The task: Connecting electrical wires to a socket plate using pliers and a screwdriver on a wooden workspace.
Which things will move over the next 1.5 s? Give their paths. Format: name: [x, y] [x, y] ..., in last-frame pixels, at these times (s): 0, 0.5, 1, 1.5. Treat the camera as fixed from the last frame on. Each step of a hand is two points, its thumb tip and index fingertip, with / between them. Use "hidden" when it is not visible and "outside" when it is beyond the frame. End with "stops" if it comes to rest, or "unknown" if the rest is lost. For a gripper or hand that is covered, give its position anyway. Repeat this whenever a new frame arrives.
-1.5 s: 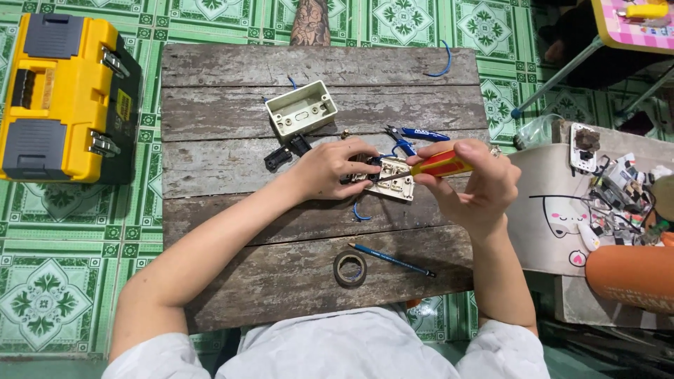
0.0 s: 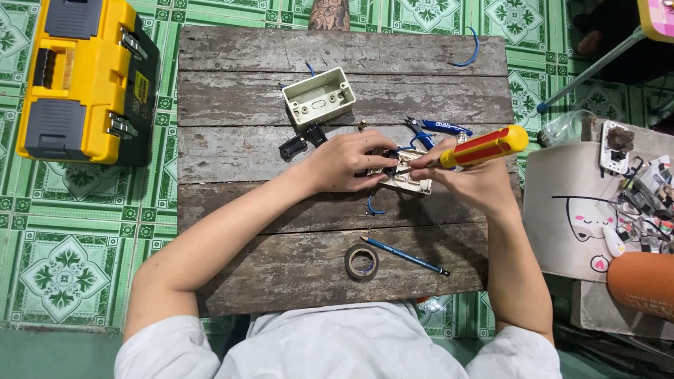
red and yellow screwdriver: [469, 153] [522, 114] [478, 150] [509, 137]
left hand: [385, 173]/[394, 165] [358, 165]/[360, 158] [329, 159]/[337, 155] [335, 163]/[334, 161]
right hand: [413, 174]/[415, 167] [466, 136]/[456, 120] [479, 157]/[447, 149] [498, 136]/[467, 138]

